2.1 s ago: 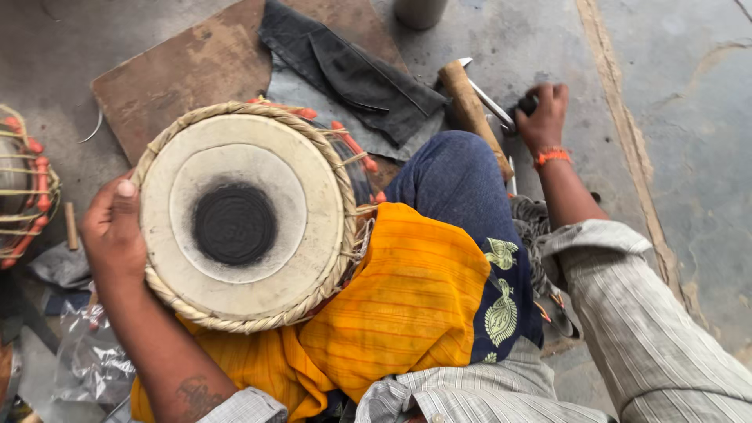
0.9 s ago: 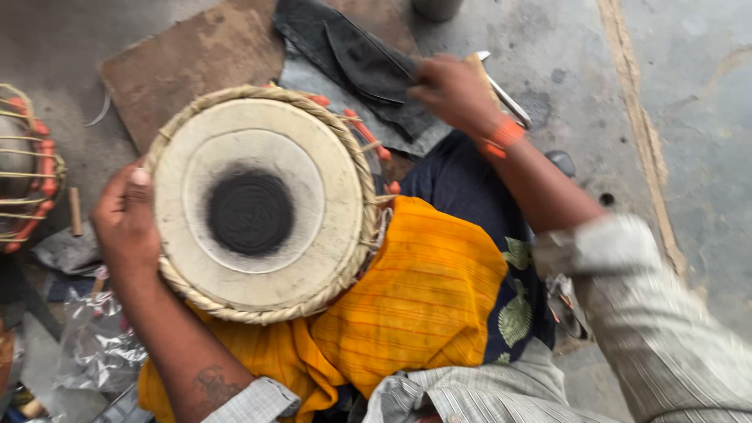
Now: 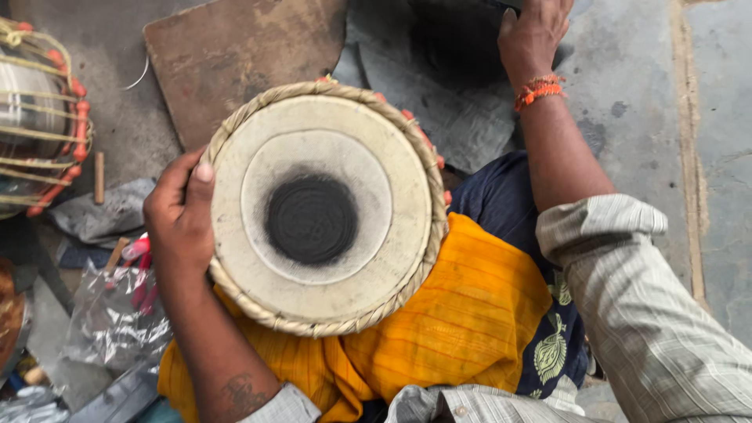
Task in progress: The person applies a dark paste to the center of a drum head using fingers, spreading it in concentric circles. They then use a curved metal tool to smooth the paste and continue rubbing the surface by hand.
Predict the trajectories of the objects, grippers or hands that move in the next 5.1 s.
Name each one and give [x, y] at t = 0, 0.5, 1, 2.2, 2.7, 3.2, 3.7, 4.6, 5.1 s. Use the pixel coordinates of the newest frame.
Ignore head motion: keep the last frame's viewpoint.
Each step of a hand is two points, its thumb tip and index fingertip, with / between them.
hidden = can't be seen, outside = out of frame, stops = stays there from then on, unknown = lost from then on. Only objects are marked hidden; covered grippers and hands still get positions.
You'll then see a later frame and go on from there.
tabla drum with cream head and black center: [323, 207] [320, 218] [326, 220] [329, 203] [331, 201] [332, 199] [335, 191] [341, 183] [345, 179]
gray cloth stained with black paste: [441, 76] [442, 58] stops
left hand: [206, 165]/[212, 152] [205, 173]/[207, 159] [217, 165]/[220, 153] [222, 154]/[221, 142] [223, 155]/[220, 145] [223, 152]/[222, 141] [218, 158]/[212, 157] [221, 170]/[219, 170] [225, 166]/[222, 164]

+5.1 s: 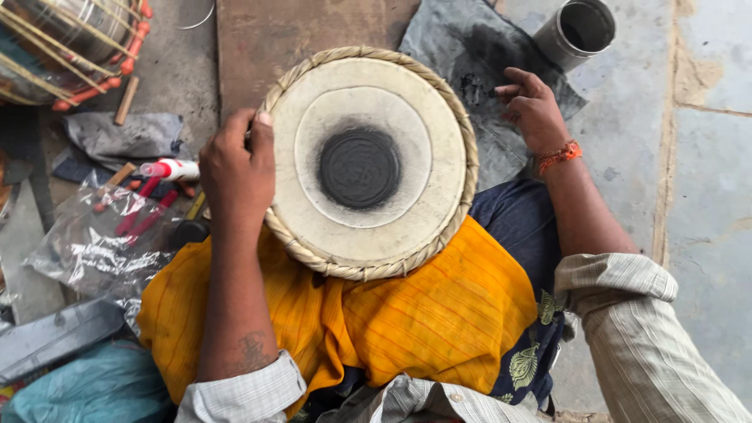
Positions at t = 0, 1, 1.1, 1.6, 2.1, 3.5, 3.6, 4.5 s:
tabla drum with cream head and black center: [368, 162] [400, 152] [403, 150] [405, 149] [401, 152] [345, 179] [344, 180] [388, 154]
left hand: [265, 115]/[258, 116] [359, 84]/[347, 42] [362, 82]/[349, 40] [361, 83]/[349, 48] [354, 85]/[341, 50] [288, 112]/[265, 87] [288, 113]/[265, 88] [341, 90]/[323, 47]
right hand: [505, 103]/[500, 65] [398, 251]/[385, 164] [395, 250]/[384, 158] [383, 254]/[379, 156] [376, 254]/[373, 159] [472, 134]/[475, 85] [474, 134]/[475, 88] [395, 247]/[386, 155]

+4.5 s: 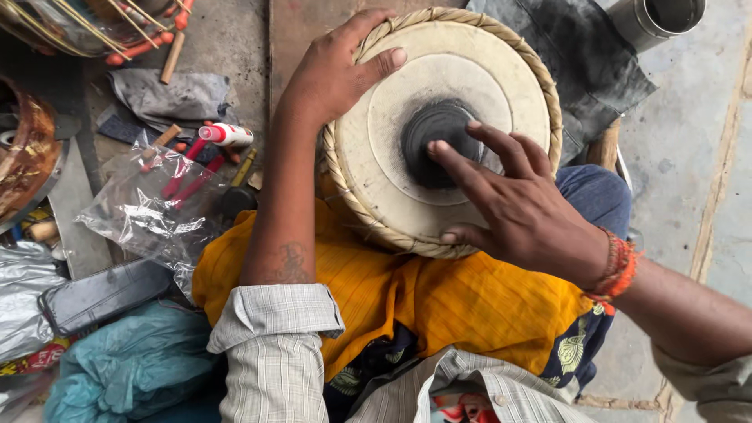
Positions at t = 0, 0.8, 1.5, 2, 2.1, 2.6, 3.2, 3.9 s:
left hand: [403, 61]/[384, 11] [409, 56]/[397, 10] [392, 69]/[348, 42] [405, 71]/[376, 24] [405, 69]/[375, 23] [403, 71]/[373, 22] [403, 70]/[369, 32] [394, 70]/[350, 17]
right hand: [455, 229]/[456, 134] [446, 234]/[449, 135] [462, 223]/[476, 126] [443, 235]/[457, 133] [443, 245]/[451, 138] [434, 238]/[447, 137] [442, 242]/[451, 144] [478, 168]/[500, 96]

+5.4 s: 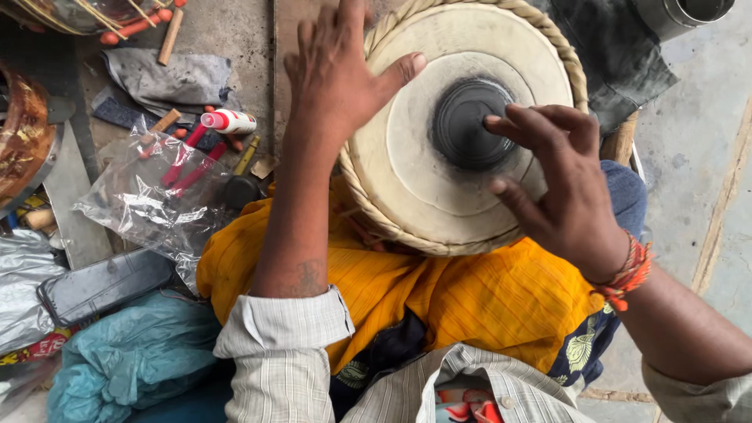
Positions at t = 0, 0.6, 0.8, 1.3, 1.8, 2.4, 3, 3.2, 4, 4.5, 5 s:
left hand: [413, 71]/outside [432, 63]/outside [428, 66]/outside [423, 66]/[390, 1] [423, 72]/outside [414, 68]/[365, 16] [424, 70]/outside [428, 71]/outside [415, 78]/[372, 23] [429, 73]/outside [431, 71]/outside
right hand: [480, 175]/[503, 96] [460, 221]/[471, 122] [464, 220]/[481, 113] [467, 234]/[477, 124] [457, 241]/[464, 129] [460, 204]/[486, 104] [459, 208]/[472, 110] [459, 210]/[474, 108] [464, 193]/[490, 96] [456, 205]/[481, 104] [453, 210]/[473, 107]

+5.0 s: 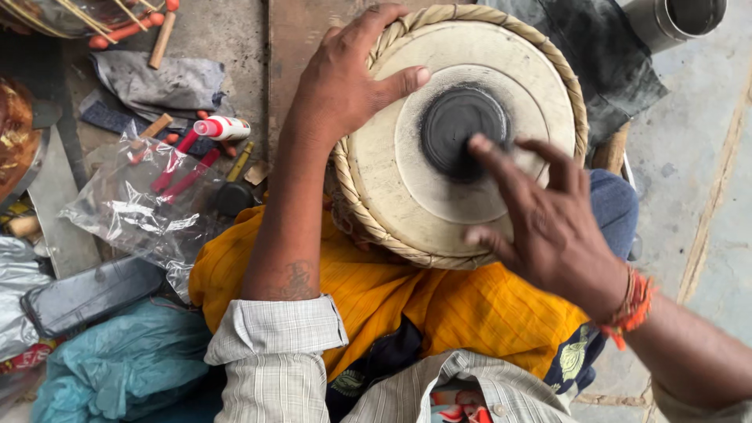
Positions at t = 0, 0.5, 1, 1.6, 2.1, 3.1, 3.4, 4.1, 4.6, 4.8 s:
left hand: [427, 80]/[396, 8] [428, 79]/[397, 6] [429, 79]/[398, 3] [417, 59]/outside [423, 66]/[405, 5] [425, 68]/[398, 8] [412, 65]/[363, 17] [426, 68]/[393, 3] [428, 67]/[388, 9] [425, 70]/[388, 12]
right hand: [449, 221]/[470, 118] [451, 228]/[463, 132] [449, 230]/[459, 132] [470, 208]/[479, 126] [449, 216]/[465, 118] [452, 221]/[479, 121] [480, 195]/[500, 120] [454, 227]/[467, 131] [450, 238]/[460, 137] [437, 243]/[449, 139]

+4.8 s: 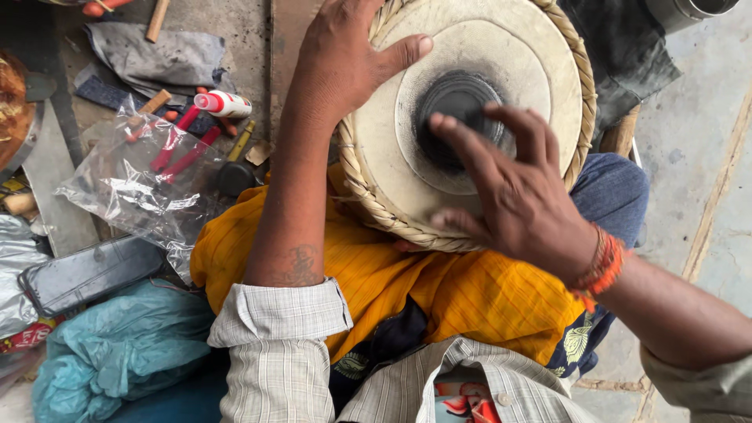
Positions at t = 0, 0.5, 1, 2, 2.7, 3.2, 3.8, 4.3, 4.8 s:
left hand: [432, 46]/outside [433, 46]/outside [435, 48]/outside [426, 41]/outside [428, 31]/outside [424, 39]/outside [429, 42]/outside stops
right hand: [441, 224]/[456, 116] [441, 239]/[449, 133] [441, 201]/[469, 103] [439, 227]/[445, 127] [470, 193]/[505, 110] [463, 239]/[466, 140] [464, 224]/[477, 123] [441, 228]/[453, 124] [461, 201]/[497, 112]

